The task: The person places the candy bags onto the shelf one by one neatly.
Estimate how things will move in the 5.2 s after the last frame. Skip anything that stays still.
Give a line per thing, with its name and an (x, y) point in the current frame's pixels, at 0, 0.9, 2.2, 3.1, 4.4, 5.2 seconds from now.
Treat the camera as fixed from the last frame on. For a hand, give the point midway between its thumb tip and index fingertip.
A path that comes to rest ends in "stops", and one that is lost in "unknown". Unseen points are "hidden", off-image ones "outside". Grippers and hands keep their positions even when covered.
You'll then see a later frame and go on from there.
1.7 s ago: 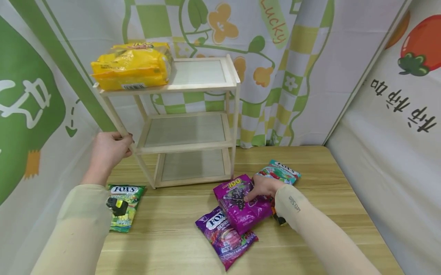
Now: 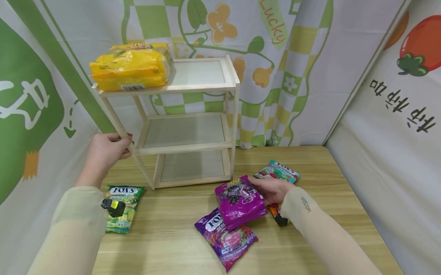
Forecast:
purple Lot 100 blackcurrant candy bag: (240, 202) (238, 203) (239, 202) (241, 197) (239, 187) (237, 182)
right hand: (242, 180) (241, 190) (243, 186) (245, 182) (244, 173) (243, 168)

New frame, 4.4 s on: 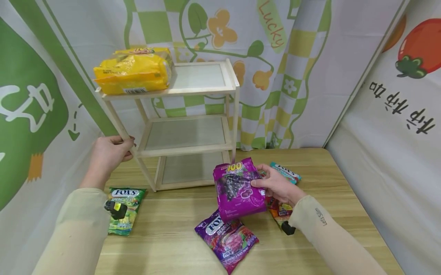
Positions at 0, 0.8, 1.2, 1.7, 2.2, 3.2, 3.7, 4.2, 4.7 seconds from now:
purple Lot 100 blackcurrant candy bag: (239, 189) (237, 184) (236, 181) (235, 179) (233, 179) (230, 172) (227, 167) (225, 162) (223, 156)
right hand: (245, 174) (244, 170) (243, 167) (243, 166) (242, 165) (240, 159) (238, 155) (237, 148) (236, 144)

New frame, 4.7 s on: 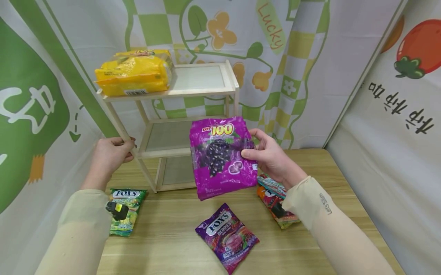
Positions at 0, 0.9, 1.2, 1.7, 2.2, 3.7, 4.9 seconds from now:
purple Lot 100 blackcurrant candy bag: (223, 157) (218, 149) (217, 147) (215, 140) (214, 131) (207, 103) (200, 88)
right hand: (236, 144) (233, 136) (232, 133) (232, 127) (232, 119) (226, 91) (222, 79)

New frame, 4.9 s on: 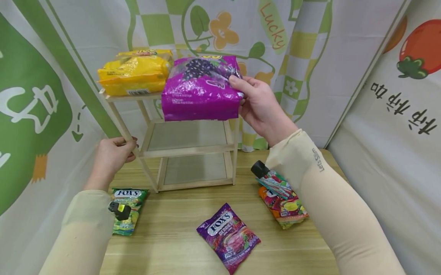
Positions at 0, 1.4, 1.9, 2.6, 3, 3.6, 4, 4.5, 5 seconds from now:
right hand: (224, 79) (236, 72) (230, 81) (223, 89) (220, 88) (203, 91) (200, 96) (195, 102) (194, 98)

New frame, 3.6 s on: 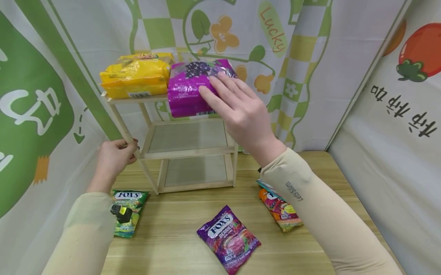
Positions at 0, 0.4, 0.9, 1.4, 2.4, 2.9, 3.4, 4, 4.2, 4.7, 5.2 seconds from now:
purple Lot 100 blackcurrant candy bag: (203, 87) (204, 88) (205, 88) (205, 86) (204, 84) (204, 82) (204, 81) (203, 79) stops
right hand: (204, 93) (200, 99) (196, 104) (195, 100) (194, 96) (194, 94) (194, 92) (194, 90) stops

